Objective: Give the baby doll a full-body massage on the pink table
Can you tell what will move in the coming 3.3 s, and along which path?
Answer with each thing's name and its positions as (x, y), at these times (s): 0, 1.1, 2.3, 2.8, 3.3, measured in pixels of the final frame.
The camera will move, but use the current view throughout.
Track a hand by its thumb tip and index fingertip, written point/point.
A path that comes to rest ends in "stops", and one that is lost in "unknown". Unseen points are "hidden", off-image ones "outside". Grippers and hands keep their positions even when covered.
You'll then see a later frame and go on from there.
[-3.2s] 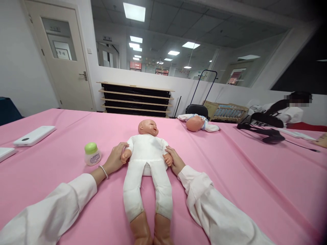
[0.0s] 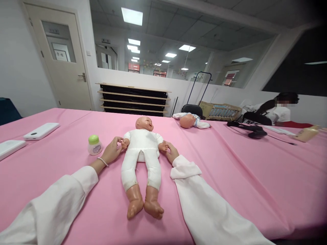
left hand: (123, 145)/(122, 141) (131, 129)/(133, 127) (125, 143)/(124, 136) (118, 153)/(123, 146) (120, 152)/(121, 143)
right hand: (162, 145)/(162, 142) (158, 130)/(156, 126) (161, 150)/(165, 140) unknown

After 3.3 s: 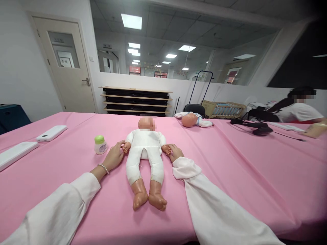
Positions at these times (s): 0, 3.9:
left hand: (124, 150)/(125, 142) (127, 131)/(116, 126)

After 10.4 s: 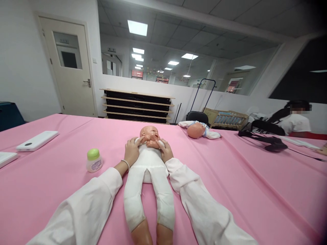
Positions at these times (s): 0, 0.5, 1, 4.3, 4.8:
baby doll with white cloth body: (148, 167) (148, 167) (149, 166) (154, 164) (155, 167)
left hand: (136, 146)/(143, 137) (123, 143)/(110, 139) (131, 143)/(126, 131) unknown
right hand: (160, 147)/(157, 141) (150, 126)/(151, 124) (162, 143)/(165, 136) (132, 185)/(131, 184) (226, 212)/(220, 193)

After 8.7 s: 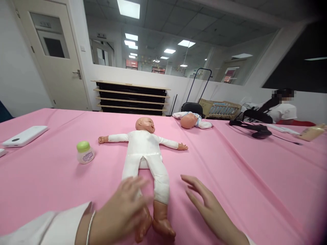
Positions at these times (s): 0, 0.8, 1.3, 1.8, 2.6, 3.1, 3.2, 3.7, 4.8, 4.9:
right hand: (189, 189)/(183, 179) (171, 139)/(167, 137) (171, 124)/(172, 122) (149, 137)/(146, 131) (175, 135)/(175, 130) (177, 133)/(176, 130) (176, 130)/(177, 129) (151, 137)/(148, 133) (175, 134)/(174, 132) (175, 134)/(174, 132)

